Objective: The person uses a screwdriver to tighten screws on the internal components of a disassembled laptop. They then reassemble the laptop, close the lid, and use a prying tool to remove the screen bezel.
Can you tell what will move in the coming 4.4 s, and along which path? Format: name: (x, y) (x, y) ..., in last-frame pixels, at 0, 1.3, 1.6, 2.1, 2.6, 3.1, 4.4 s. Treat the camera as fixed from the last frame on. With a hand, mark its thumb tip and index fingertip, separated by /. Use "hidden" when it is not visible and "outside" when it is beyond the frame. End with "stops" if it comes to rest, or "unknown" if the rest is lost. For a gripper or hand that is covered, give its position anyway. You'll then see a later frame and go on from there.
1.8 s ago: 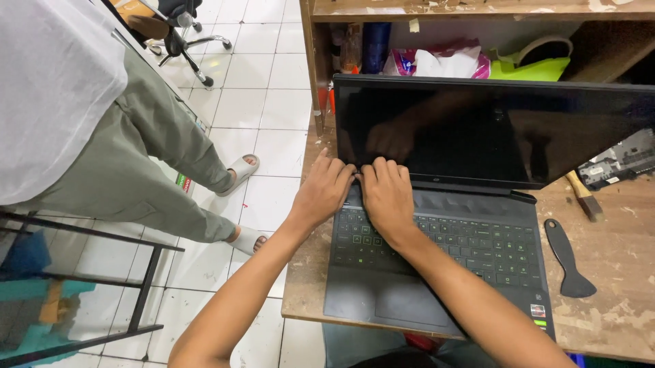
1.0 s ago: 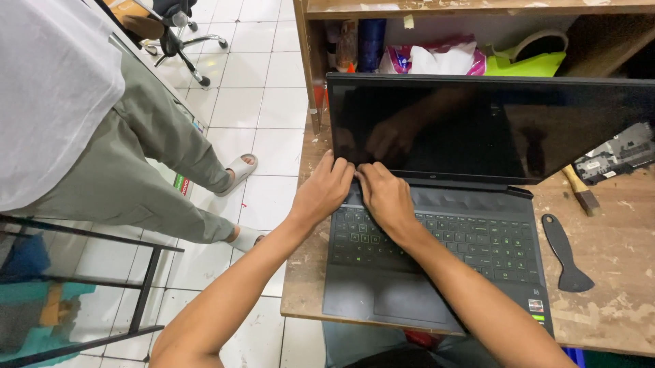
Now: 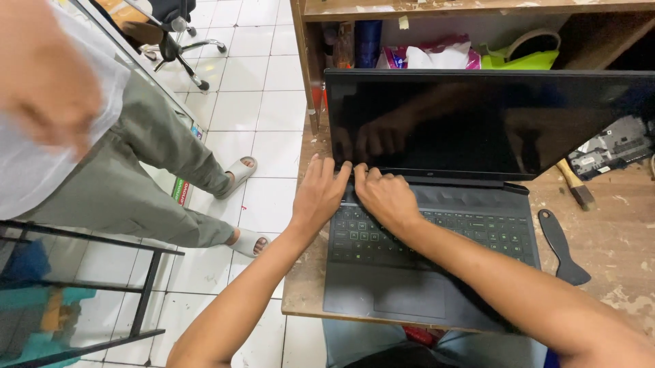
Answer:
black plastic prying tool: (562, 250) hidden (560, 246) (571, 253) (424, 166) (364, 163) (361, 166)
left hand: (342, 174)/(347, 163) (353, 196)/(348, 169) (355, 191)/(346, 171) (360, 193)/(348, 171) (360, 193)/(351, 171) (367, 193)/(358, 174) (328, 168)/(333, 148)
right hand: (373, 179)/(369, 172) (491, 234)/(497, 225) (556, 257)/(579, 253) (572, 262)/(573, 257) (403, 179)/(434, 149) (363, 162)/(365, 157) (374, 163)/(379, 170)

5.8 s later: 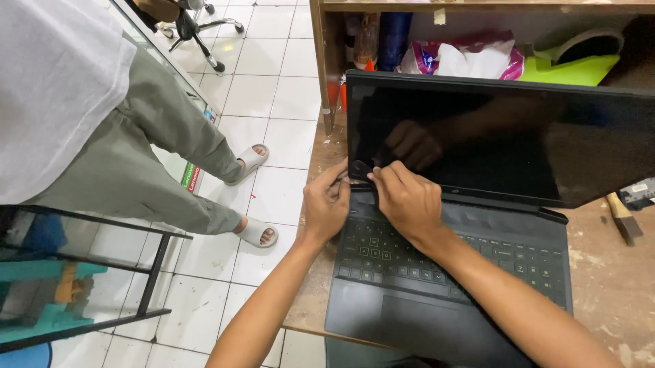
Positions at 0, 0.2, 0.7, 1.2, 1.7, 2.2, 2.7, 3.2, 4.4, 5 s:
black plastic prying tool: (370, 172) (371, 171) (371, 168) (370, 168) (367, 167) (363, 169) (363, 168) (363, 166) (379, 167) (583, 263)
right hand: (375, 169)/(381, 177) (374, 170)/(379, 177) (375, 167)/(377, 175) (371, 169)/(373, 173) (370, 170)/(373, 169) (370, 169)/(371, 173) (370, 171)/(373, 175) (369, 168)/(370, 169) (371, 164)/(376, 162) (562, 263)/(580, 262)

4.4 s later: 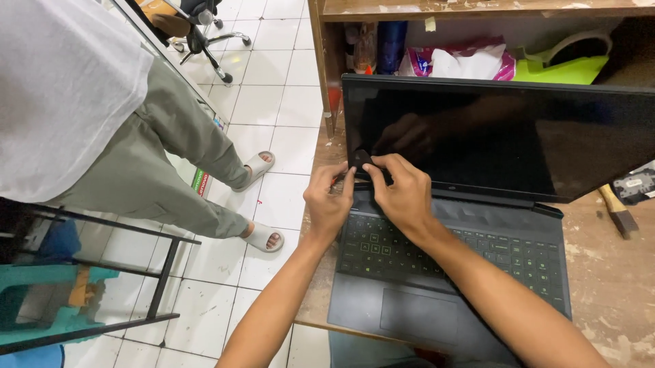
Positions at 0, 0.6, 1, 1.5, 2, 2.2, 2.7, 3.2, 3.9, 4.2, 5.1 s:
black plastic prying tool: (372, 166) (576, 258) (588, 270) (604, 286) stops
right hand: (367, 164)/(371, 162) (557, 259)/(574, 257) (529, 242)/(536, 227) (340, 159)/(348, 157) (336, 164)/(347, 162) (338, 169)/(346, 165) (335, 165)/(346, 162) (339, 162)/(345, 158) (337, 165)/(344, 161) (337, 157)/(347, 157) (338, 153)/(345, 152)

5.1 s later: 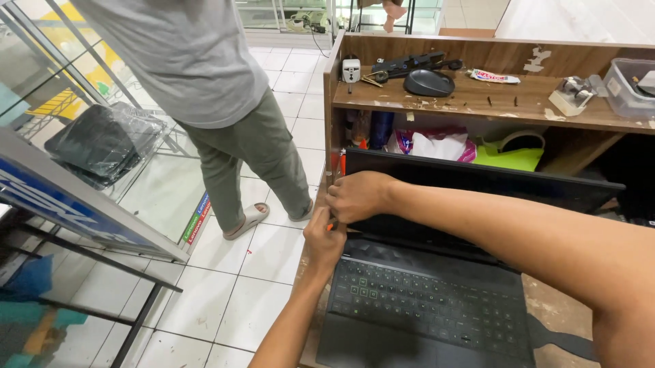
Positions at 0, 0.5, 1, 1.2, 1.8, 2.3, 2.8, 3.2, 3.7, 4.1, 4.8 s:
left hand: (342, 214)/(338, 215) (342, 208)/(339, 208) (343, 209)/(340, 200) (343, 207)/(341, 200) (346, 211)/(344, 207) (347, 206)/(335, 208) (343, 202)/(342, 202) (342, 199)/(340, 190) (342, 201)/(341, 196) (341, 200)/(343, 197) (344, 193)/(340, 193)
right hand: (336, 205)/(342, 205) (332, 206)/(341, 206) (338, 200)/(345, 200) (337, 201)/(346, 202) (333, 194)/(345, 197) (335, 199)/(342, 197) (337, 191)/(345, 193) (336, 192)/(340, 195) (335, 187)/(344, 190) (338, 182)/(344, 184) (340, 183)/(345, 182)

